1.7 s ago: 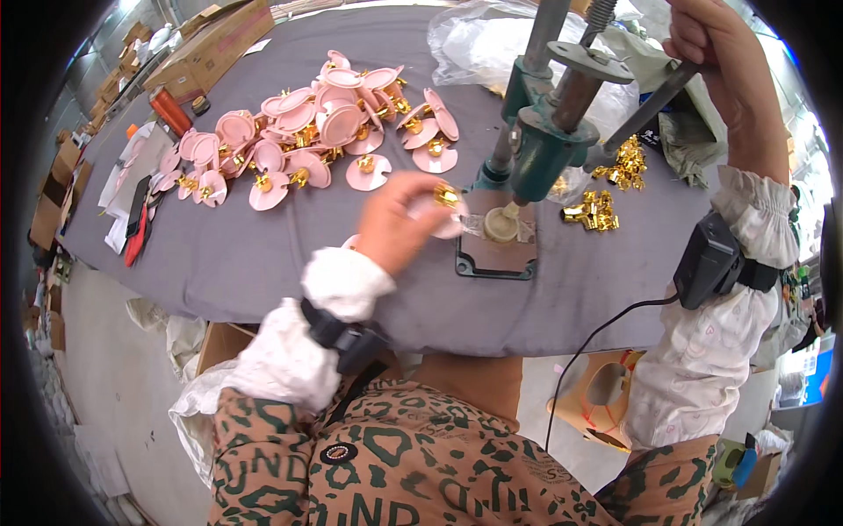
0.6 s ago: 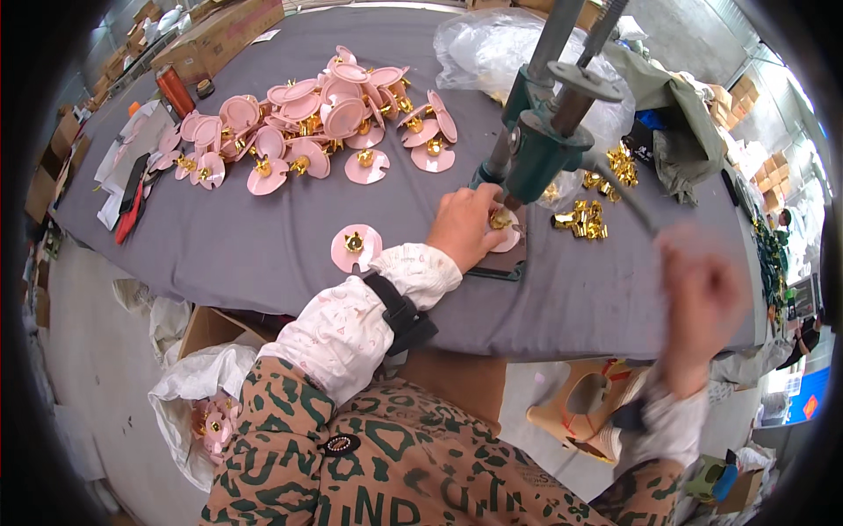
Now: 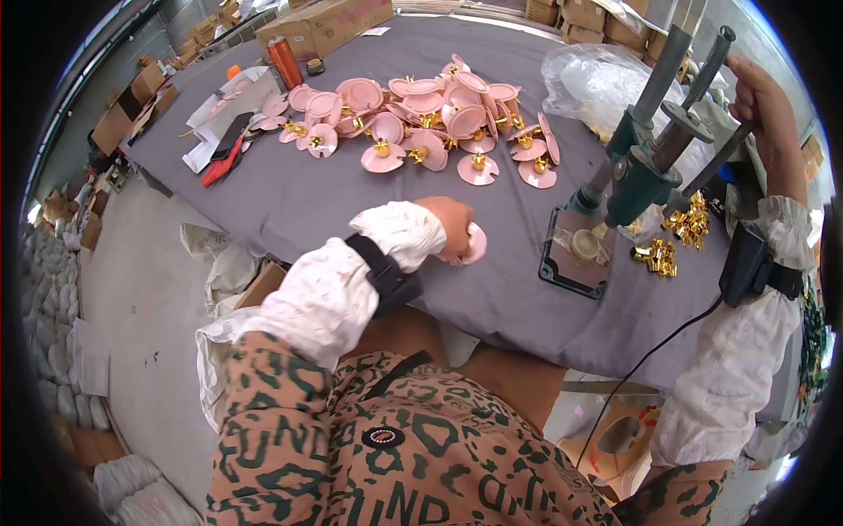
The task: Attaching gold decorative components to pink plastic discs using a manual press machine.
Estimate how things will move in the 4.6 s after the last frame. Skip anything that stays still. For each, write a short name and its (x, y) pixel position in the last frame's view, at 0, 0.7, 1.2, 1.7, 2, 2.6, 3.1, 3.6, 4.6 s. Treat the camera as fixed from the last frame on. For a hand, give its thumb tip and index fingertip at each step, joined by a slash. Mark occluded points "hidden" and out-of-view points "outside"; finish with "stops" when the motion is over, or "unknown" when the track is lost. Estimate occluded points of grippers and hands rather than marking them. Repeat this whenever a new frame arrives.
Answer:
press lever handle: (717, 160) (722, 167) (726, 172) (733, 169) (717, 151) (693, 241) (730, 168) (719, 156) (710, 219)
pink disc with gold knob: (382, 156) (382, 156) (396, 156) (598, 242) (602, 245) (588, 238) (505, 217) stops
pink disc with gold knob: (478, 168) (478, 168) (478, 168) (478, 168) (478, 168) (478, 168) (478, 168) (586, 246) (592, 249)
left hand: (466, 248)/(459, 225) (269, 261)/(263, 247) (402, 156)/(394, 147) (587, 251)/(587, 206) (592, 250)/(598, 202) (586, 249)/(589, 198) (526, 218)/(528, 188) (580, 242)/(588, 204) (593, 253)/(591, 217)

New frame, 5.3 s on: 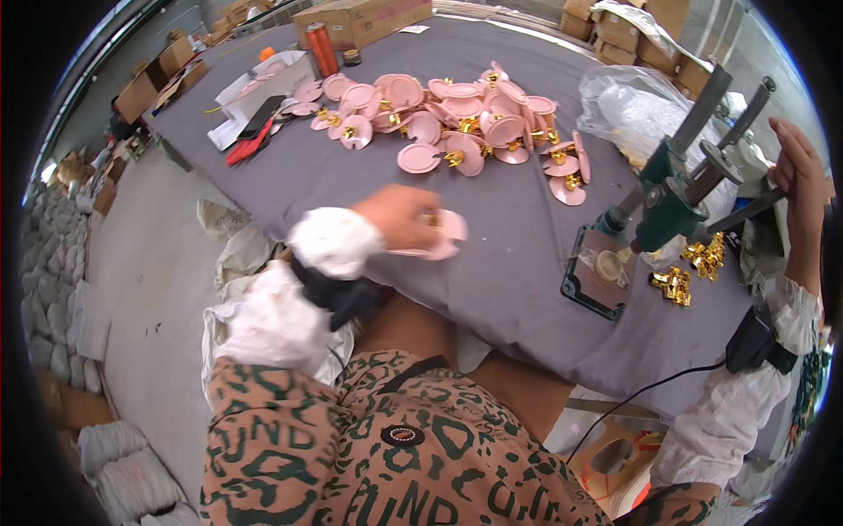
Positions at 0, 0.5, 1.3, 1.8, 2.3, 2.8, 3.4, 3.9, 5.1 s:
press lever handle: (747, 210) (746, 212) (746, 212) (746, 215) (725, 244) (748, 201) (743, 198) (744, 245) hidden
pink disc with gold knob: (419, 158) (419, 158) (604, 258) (620, 267) (608, 259) (516, 240) (516, 240) (516, 240) (433, 253)
pink disc with gold knob: (462, 154) (462, 154) (462, 154) (462, 154) (462, 154) (463, 156) (611, 266) (614, 266) (461, 236)
left hand: (436, 242)/(431, 223) (371, 228)/(382, 208) (595, 278)/(598, 258) (614, 276)/(612, 253) (604, 268)/(609, 234) (478, 170)/(459, 156) (606, 264)/(612, 245) (606, 276)/(617, 216) (454, 243)/(450, 226)
right hand: (784, 127)/(768, 119) (778, 132)/(767, 125) (783, 124)/(774, 121) (798, 135)/(783, 119) (781, 241)/(772, 236) (772, 107)/(756, 104) (769, 101)/(769, 111) (792, 228)/(786, 213) unknown

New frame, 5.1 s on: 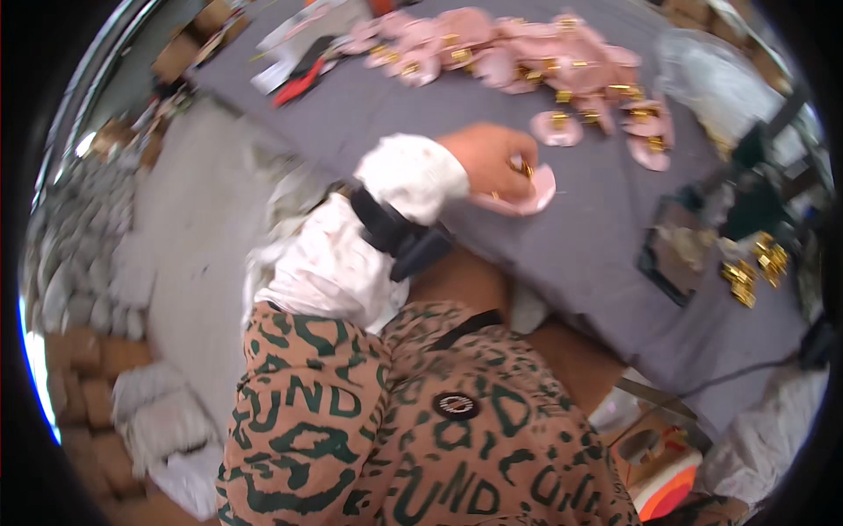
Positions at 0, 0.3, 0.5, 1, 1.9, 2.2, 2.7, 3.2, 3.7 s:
press lever handle: hidden hidden hidden (826, 224) (800, 278) (800, 279) (820, 220) (821, 220) (821, 208)
pink disc with gold knob: (501, 203) (303, 265) hidden hidden hidden hidden hidden hidden hidden
pink disc with gold knob: (532, 187) (322, 252) hidden hidden hidden hidden hidden hidden hidden
pink disc with gold knob: (556, 128) (556, 128) (556, 128) (604, 164) (696, 249) (698, 247) (601, 177) stops
pink disc with gold knob: hidden hidden hidden hidden hidden hidden hidden (574, 133) (661, 221)
left hand: (524, 193)/(520, 174) (317, 250)/(315, 240) (347, 198)/(340, 190) (601, 169)/(599, 145) (683, 244)/(699, 195) (685, 246)/(699, 209) (604, 181)/(610, 151) (547, 140)/(555, 129) (650, 217)/(663, 173)

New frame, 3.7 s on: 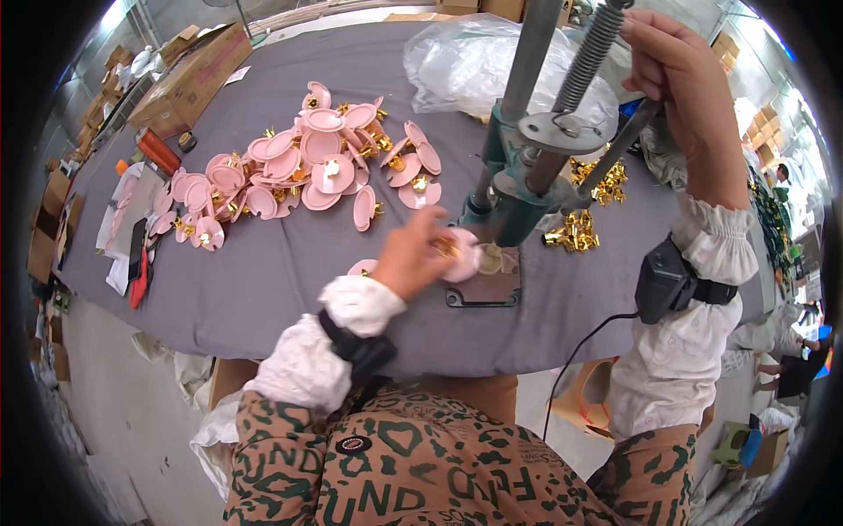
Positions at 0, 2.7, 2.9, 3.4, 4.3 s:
press lever handle: (616, 147) (622, 158) (618, 155) (636, 180) (623, 148)
pink disc with gold knob: (332, 172) (325, 179) (408, 244) (518, 265) (414, 283)
left hand: (445, 257)/(436, 211) (346, 182)/(339, 164) (404, 242)/(401, 218) (502, 261)/(489, 225) (408, 240)/(402, 208)
right hand: (624, 23)/(618, 29) (641, 30)/(620, 36) (634, 24)/(620, 33) (683, 81)/(668, 89) (629, 23)/(618, 31)

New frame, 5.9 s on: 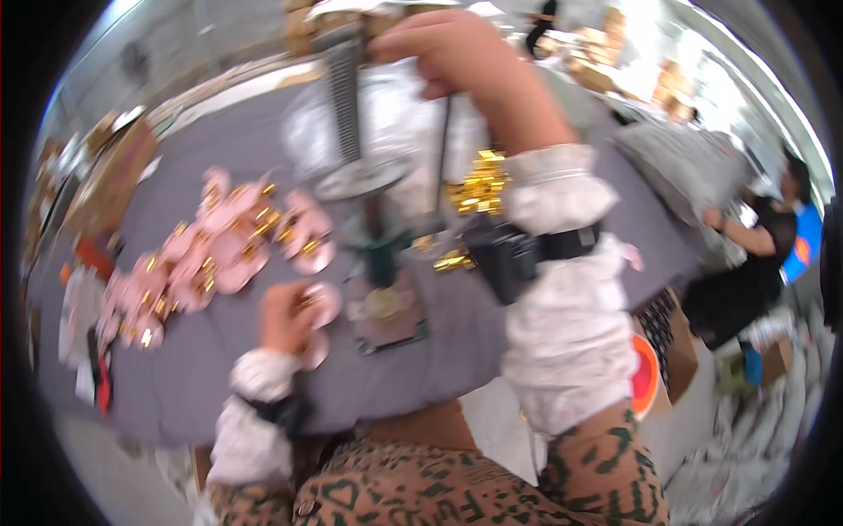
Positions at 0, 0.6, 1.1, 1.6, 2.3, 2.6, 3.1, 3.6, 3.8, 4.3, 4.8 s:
press lever handle: (444, 158) (450, 166) (420, 152) (426, 175) (459, 188) (442, 167) (440, 168) (470, 161) (482, 158) hidden hidden
pink disc with gold knob: (314, 348) (314, 348) (314, 348) (314, 348) (314, 348) (314, 348) (281, 335) (226, 350) (174, 438) hidden hidden
pink disc with gold knob: (314, 254) (322, 256) (335, 285) (383, 311) (398, 312) (323, 347) stops
left hand: (312, 311)/(303, 294) (317, 253)/(320, 237) (331, 279)/(325, 242) (377, 307)/(361, 273) (381, 297)/(367, 278) (245, 319)/(242, 299) (280, 333)/(256, 293) (224, 321)/(221, 313) (169, 428)/(161, 421) (230, 437)/(226, 418) (228, 443)/(216, 427)
right hand: (380, 34)/(383, 48) (387, 46)/(388, 61) (378, 67)/(372, 61) (365, 75)/(364, 85) (403, 60)/(388, 74) (391, 51)/(382, 63) (382, 52)/(382, 65) (398, 52)/(403, 56) (461, 19)/(469, 37) (374, 59)/(375, 57) (372, 71)/(359, 60)

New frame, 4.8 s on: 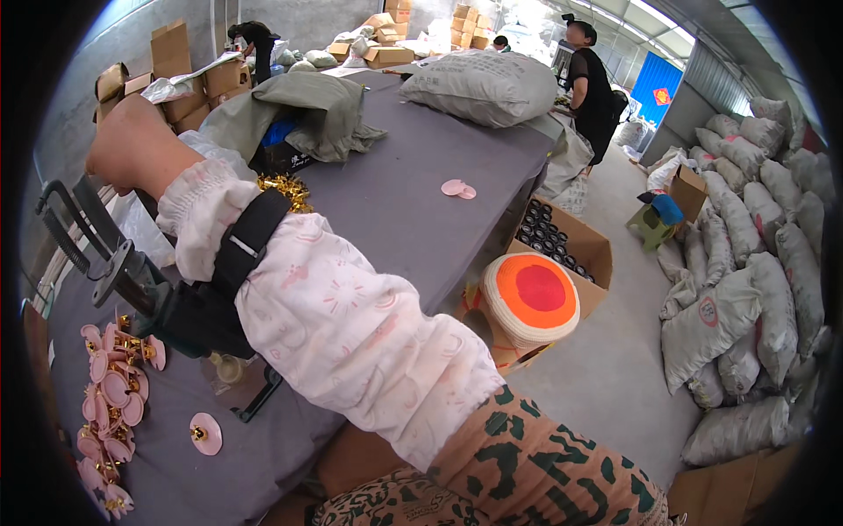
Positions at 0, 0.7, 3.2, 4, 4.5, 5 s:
left hand: outside (227, 419)/(206, 384) (243, 458)/(230, 446) (144, 394)/(117, 371) (114, 402)/(97, 390) (163, 401)/(147, 398)
right hand: (126, 176)/(117, 173) (133, 156)/(131, 158) (119, 150)/(128, 148) (140, 164)/(123, 154) (130, 152)/(123, 151) (129, 124)/(137, 127)

